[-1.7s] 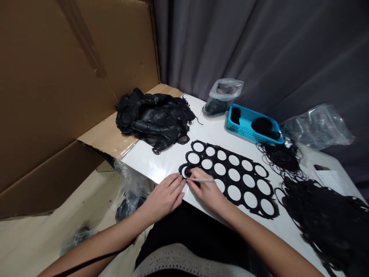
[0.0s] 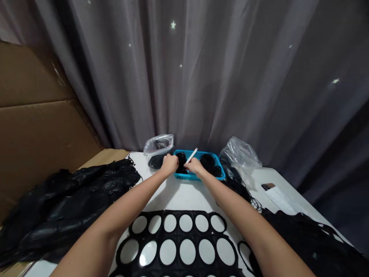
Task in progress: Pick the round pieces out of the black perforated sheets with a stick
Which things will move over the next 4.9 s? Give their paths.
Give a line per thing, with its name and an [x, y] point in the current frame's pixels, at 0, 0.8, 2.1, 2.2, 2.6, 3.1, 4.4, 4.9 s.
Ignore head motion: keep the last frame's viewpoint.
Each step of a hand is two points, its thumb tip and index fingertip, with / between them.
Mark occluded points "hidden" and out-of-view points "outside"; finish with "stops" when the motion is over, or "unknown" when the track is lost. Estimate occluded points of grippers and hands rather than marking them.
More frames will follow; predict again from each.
white stick: [191, 156] [239, 213] [221, 220] [221, 220] [211, 241] [218, 204] [208, 220] [217, 198]
small bunch of black rubber rings: hidden hidden hidden hidden hidden [205, 215] [197, 216] [199, 207]
left hand: [183, 161]/[180, 157] [203, 213]/[204, 213] [203, 260]/[205, 232] [203, 260]/[205, 232] [201, 259]/[206, 232] [192, 267]/[193, 232] [186, 266]/[190, 237] [170, 262]/[170, 232]
right hand: [183, 166]/[186, 165] [220, 212]/[224, 215] [209, 225]/[211, 229] [209, 224]/[211, 229] [208, 231]/[203, 232] [206, 209]/[210, 215] [204, 219]/[201, 222] [199, 201]/[206, 203]

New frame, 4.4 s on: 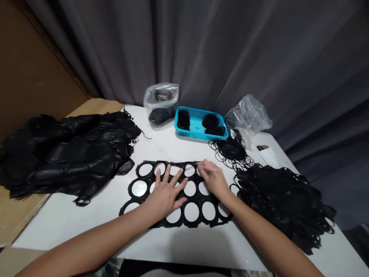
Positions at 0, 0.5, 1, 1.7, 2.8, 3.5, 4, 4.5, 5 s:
white stick: [206, 168] [219, 151] [186, 168] [196, 157] [182, 185] [174, 159] [168, 168] [188, 146] [155, 164]
small bunch of black rubber rings: [197, 165] [199, 158] [174, 172] [190, 157] [173, 174] [160, 168] [155, 171] [182, 146] [142, 171]
left hand: [184, 197]/[189, 180] [171, 195]/[171, 176] [166, 199]/[170, 179] [165, 199]/[171, 180] [166, 199]/[172, 181] [156, 199]/[156, 181] [154, 201]/[155, 182] [155, 201]/[155, 182] [143, 197]/[141, 181]
right hand: [203, 167]/[200, 170] [201, 153]/[207, 156] [173, 174]/[175, 177] [189, 158]/[189, 164] [174, 182]/[171, 183] [160, 165]/[167, 167] [155, 174]/[160, 178] [181, 145]/[182, 149] [140, 173]/[147, 174]

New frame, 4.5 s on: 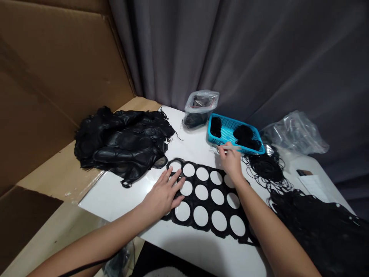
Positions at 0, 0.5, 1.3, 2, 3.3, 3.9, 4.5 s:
white stick: [223, 151] [189, 161] [187, 170] [185, 179] [196, 167] [202, 187] [193, 204]
small bunch of black rubber rings: [216, 149] [177, 165] [184, 153] [171, 184] [187, 163] [186, 189] [185, 189]
left hand: [183, 196]/[185, 179] [175, 189]/[173, 175] [173, 188]/[172, 175] [167, 208]/[170, 197] [166, 207]/[170, 197] [181, 216]/[185, 200] [179, 215]/[185, 199]
right hand: [215, 148]/[215, 152] [176, 166]/[181, 169] [186, 159]/[185, 163] [171, 186]/[178, 190] [188, 166]/[188, 172] [187, 192]/[191, 197] [187, 198]/[185, 203]

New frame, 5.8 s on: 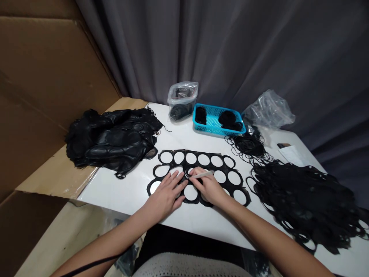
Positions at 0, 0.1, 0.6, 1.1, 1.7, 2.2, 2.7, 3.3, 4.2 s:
white stick: [202, 175] [196, 184] [242, 149] [221, 169] [210, 187] [260, 155] [237, 170] [228, 181] [255, 170]
small bunch of black rubber rings: [191, 172] [190, 173] [219, 154] [207, 171] [206, 172] [238, 158] [224, 171] [220, 173] [239, 169]
left hand: [183, 196]/[189, 182] [183, 195]/[189, 181] [188, 190]/[191, 178] [196, 198]/[205, 183] [196, 198]/[206, 183] [203, 187]/[201, 178] [207, 195]/[220, 183] [206, 196]/[219, 182] [222, 198]/[236, 183]
right hand: [191, 178]/[191, 183] [190, 182]/[188, 186] [223, 149]/[228, 153] [208, 173]/[208, 176] [206, 179]/[204, 183] [241, 153]/[244, 157] [222, 174]/[226, 179] [227, 174]/[224, 177] [238, 172]/[240, 177]

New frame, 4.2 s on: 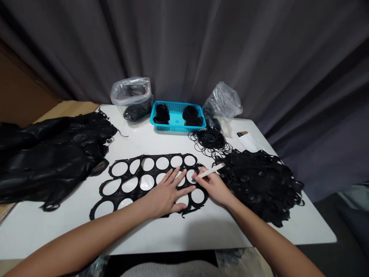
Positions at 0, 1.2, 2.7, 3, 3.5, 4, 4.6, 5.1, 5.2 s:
white stick: [210, 171] [218, 199] [216, 207] [214, 213] [256, 184] [235, 185] [231, 183] [228, 187] [222, 193]
small bunch of black rubber rings: [197, 172] [203, 191] [201, 195] [199, 195] [220, 180] [209, 182] [208, 180] [205, 185] [201, 193]
left hand: [184, 206]/[196, 187] [187, 223]/[196, 206] [185, 222]/[196, 206] [185, 222]/[196, 206] [197, 216]/[201, 198] [209, 183]/[204, 175] [173, 118]/[171, 121] [162, 117]/[163, 119] [167, 130]/[169, 133]
right hand: [195, 176]/[198, 181] [202, 201]/[204, 206] [202, 205]/[202, 211] [207, 203]/[202, 205] [230, 177]/[235, 182] [218, 183]/[221, 182] [218, 181]/[219, 180] [207, 186]/[212, 192] [202, 193]/[208, 201]

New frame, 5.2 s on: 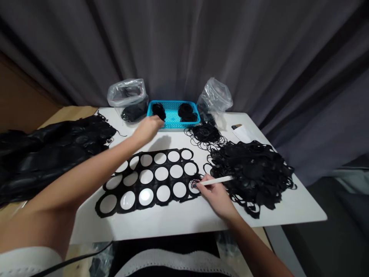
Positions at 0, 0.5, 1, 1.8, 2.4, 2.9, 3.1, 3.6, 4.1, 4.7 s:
white stick: [215, 181] [212, 190] [219, 176] [195, 189] [190, 204] [215, 132] [216, 120] [214, 132] [178, 192] [171, 225]
small bunch of black rubber rings: [196, 182] [196, 186] [209, 170] [180, 191] [178, 193] [201, 142] [207, 133] hidden hidden hidden
left hand: [162, 127]/[164, 129] [186, 214]/[192, 195] [186, 215]/[192, 196] [176, 222]/[179, 203] [175, 222]/[179, 203] [172, 219]/[177, 204] [173, 221]/[178, 206] [159, 226]/[161, 206] [159, 229]/[162, 210] [156, 229]/[162, 210]
right hand: [197, 182]/[203, 188] [197, 190]/[202, 197] [215, 171]/[213, 176] [181, 196]/[187, 200] [180, 204]/[181, 211] [200, 137]/[207, 139] [204, 129]/[209, 129] [201, 141]/[202, 143] [164, 203]/[165, 206] [165, 208]/[162, 210]

